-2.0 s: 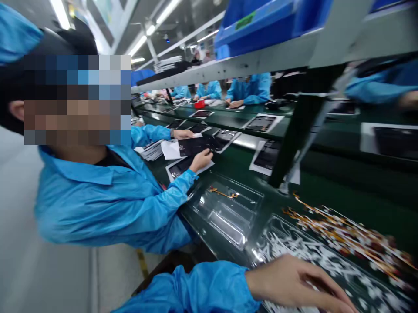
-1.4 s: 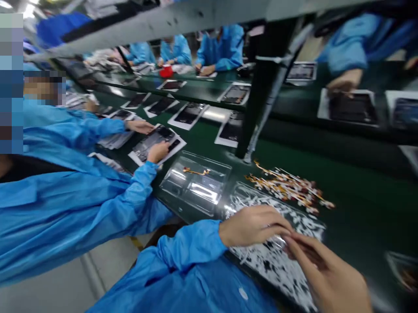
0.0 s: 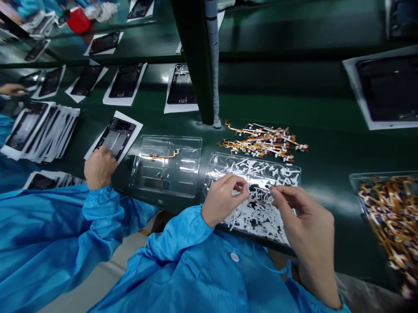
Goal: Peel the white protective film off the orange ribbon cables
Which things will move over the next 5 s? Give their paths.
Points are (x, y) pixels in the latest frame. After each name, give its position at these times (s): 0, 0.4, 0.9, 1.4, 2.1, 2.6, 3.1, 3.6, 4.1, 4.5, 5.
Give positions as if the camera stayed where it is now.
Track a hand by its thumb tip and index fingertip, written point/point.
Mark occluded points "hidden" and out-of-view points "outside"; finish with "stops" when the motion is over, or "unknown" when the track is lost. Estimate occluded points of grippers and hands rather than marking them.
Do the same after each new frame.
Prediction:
orange ribbon cable: (263, 188) (261, 188) (263, 194) (260, 193) (270, 194) (253, 180) (264, 195) (311, 214) (267, 198) (264, 193) (262, 188)
left hand: (244, 186)/(249, 186) (260, 188)/(262, 186) (261, 195)/(264, 190) (258, 194)/(261, 190) (247, 184)/(251, 185) (252, 174)/(256, 175) (267, 199)/(267, 195) (243, 178)/(238, 182) (265, 201)/(261, 196) (261, 197)/(266, 181) (266, 193)/(256, 176)
right hand: (270, 194)/(269, 193) (264, 197)/(262, 197) (267, 196)/(262, 194) (263, 196)/(257, 192) (272, 198)/(268, 201) (264, 204)/(261, 203) (269, 203)/(262, 198) (327, 223)/(314, 211) (275, 212)/(270, 185) (274, 202)/(268, 190) (269, 197)/(264, 198)

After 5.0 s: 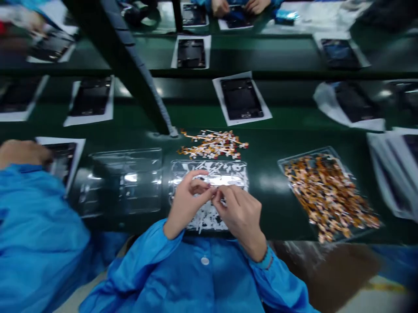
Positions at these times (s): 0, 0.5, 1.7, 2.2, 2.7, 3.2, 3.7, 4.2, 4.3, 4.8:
orange ribbon cable: (213, 186) (210, 183) (114, 185) (100, 180) (107, 186) stops
orange ribbon cable: hidden hidden hidden (210, 136) (224, 133) (217, 176) (212, 182) (210, 187) (209, 191) (210, 187)
left hand: (215, 190)/(207, 176) (215, 187)/(209, 172) (95, 186)/(96, 180) (113, 184)/(119, 179) (180, 188)/(187, 185) (215, 177)/(216, 175) (209, 181)/(211, 180) (206, 183)/(210, 182) (202, 180)/(208, 178) (205, 185)/(206, 184)
right hand: (219, 192)/(216, 194) (219, 195)/(217, 192) (213, 152)/(212, 150) (214, 125)/(217, 127) (235, 120)/(234, 119) (219, 178)/(218, 177) (213, 188)/(211, 186) (213, 189)/(213, 188) (212, 189)/(213, 187) (211, 186)/(208, 185)

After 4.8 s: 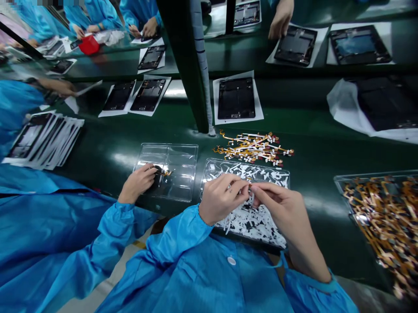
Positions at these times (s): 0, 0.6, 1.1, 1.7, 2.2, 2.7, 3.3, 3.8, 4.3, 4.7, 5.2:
orange ribbon cable: (250, 190) (252, 186) (239, 178) (252, 193) (271, 199) (261, 188) (259, 191) (258, 192) (253, 185) stops
left hand: (245, 186)/(246, 186) (238, 182)/(241, 183) (235, 171)/(238, 173) (248, 191)/(249, 190) (258, 198)/(263, 187) (263, 195)/(258, 196) (257, 195)/(261, 194) (258, 197)/(259, 195) (254, 186)/(252, 188) (257, 189)/(258, 190) (245, 187)/(247, 189)
right hand: (252, 188)/(247, 188) (258, 188)/(255, 192) (251, 198)/(250, 198) (254, 199)/(248, 197) (283, 211)/(277, 184) (269, 202)/(265, 192) (269, 199)/(263, 194) (267, 196)/(266, 195) (262, 195)/(262, 197) (259, 197)/(254, 186) (266, 193)/(265, 194)

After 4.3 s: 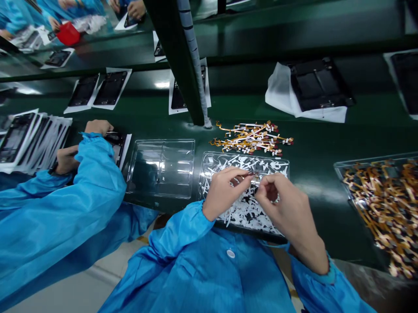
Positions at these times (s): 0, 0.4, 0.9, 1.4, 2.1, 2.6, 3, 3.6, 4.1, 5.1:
orange ribbon cable: (251, 177) (252, 175) (250, 177) (162, 153) stops
orange ribbon cable: hidden hidden hidden hidden (251, 168) (257, 183) (249, 183) (252, 179) (249, 185) (248, 189)
left hand: (253, 178)/(251, 180) (256, 181)/(257, 182) (243, 180)/(246, 182) (147, 165)/(144, 157) (237, 177)/(239, 170) (256, 182)/(255, 177) (246, 181)/(248, 178) (234, 181)/(239, 178) (245, 188)/(246, 179) (241, 186)/(240, 190)
right hand: (261, 187)/(261, 189) (258, 189)/(253, 178) (266, 184)/(265, 186) (259, 144)/(259, 141) (261, 166)/(260, 165) (260, 188)/(256, 184) (254, 190)/(249, 185) (263, 188)/(262, 187) (254, 190)/(252, 189) (252, 193)/(250, 193)

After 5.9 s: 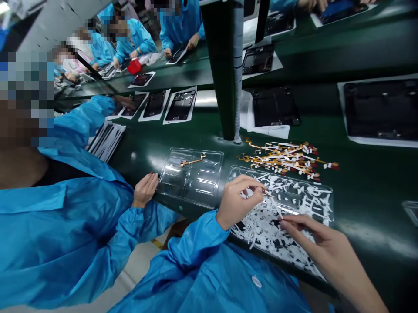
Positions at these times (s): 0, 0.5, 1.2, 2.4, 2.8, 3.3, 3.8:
orange ribbon cable: (268, 193) (284, 209) (316, 216) (288, 211) (289, 208) (289, 201) (280, 195)
left hand: (258, 188)/(266, 188) (281, 209)/(285, 206) (258, 195)/(258, 200) (288, 214)/(289, 214) (287, 212)/(285, 212) (287, 199)/(283, 205) (280, 198)/(282, 205)
right hand: (281, 225)/(280, 222) (286, 218)/(276, 209) (338, 234)/(327, 218) (303, 221)/(293, 194) (300, 213)/(297, 216) (293, 216)/(293, 218) (283, 208)/(283, 201)

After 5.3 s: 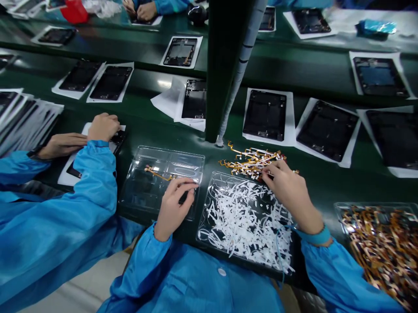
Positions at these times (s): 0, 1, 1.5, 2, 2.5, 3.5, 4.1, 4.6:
orange ribbon cable: (261, 167) (272, 216) (284, 229) (274, 225) (266, 216) (261, 221) (263, 219) (262, 223)
left hand: (190, 189)/(197, 186) (270, 219)/(272, 210) (279, 231)/(283, 227) (271, 227)/(274, 226) (251, 211)/(255, 213) (256, 217)/(256, 218) (259, 220)/(263, 215) (260, 219)/(265, 217)
right hand: (265, 172)/(266, 174) (279, 221)/(273, 218) (288, 233)/(285, 231) (276, 236)/(273, 231) (274, 226)/(271, 226) (266, 223)/(258, 218) stops

